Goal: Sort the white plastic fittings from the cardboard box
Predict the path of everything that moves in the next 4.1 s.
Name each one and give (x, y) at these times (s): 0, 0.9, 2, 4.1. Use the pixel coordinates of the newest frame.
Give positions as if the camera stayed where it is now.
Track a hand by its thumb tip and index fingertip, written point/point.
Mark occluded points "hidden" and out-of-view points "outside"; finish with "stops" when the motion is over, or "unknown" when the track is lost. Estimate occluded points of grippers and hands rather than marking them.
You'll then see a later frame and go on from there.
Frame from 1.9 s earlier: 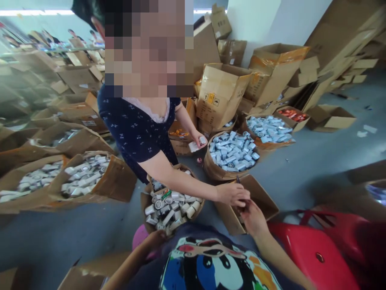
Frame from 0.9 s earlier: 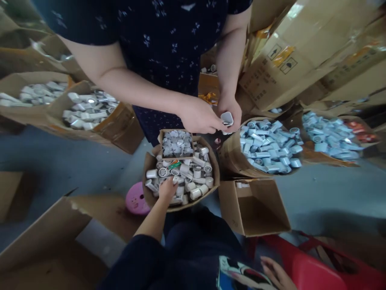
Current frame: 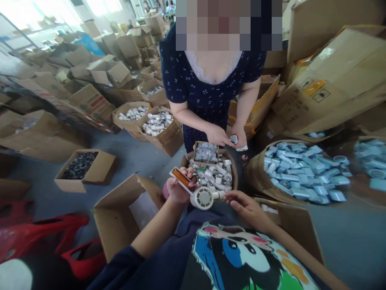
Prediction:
white plastic handheld fan housing: (196, 193) (212, 192) (218, 197) (285, 191)
left hand: (177, 178)/(184, 175) (213, 201)/(221, 199) (220, 205)/(231, 191) (291, 215)/(280, 192)

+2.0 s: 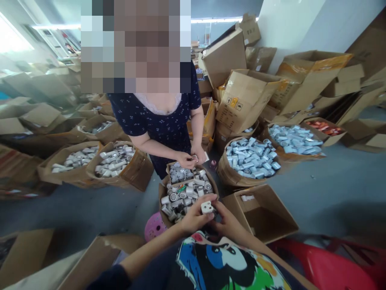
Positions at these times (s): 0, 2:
white plastic handheld fan housing: (207, 209) (249, 177)
left hand: (212, 215)/(215, 197) (259, 193)/(247, 179)

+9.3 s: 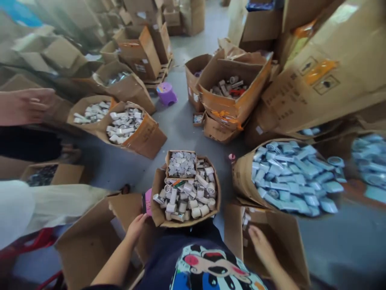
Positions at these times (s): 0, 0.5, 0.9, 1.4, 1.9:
cardboard box of white plastic fittings: (186, 192) (184, 192) (188, 190) (204, 182) (188, 188)
slim black bar: (144, 203) hidden hidden hidden (123, 242)

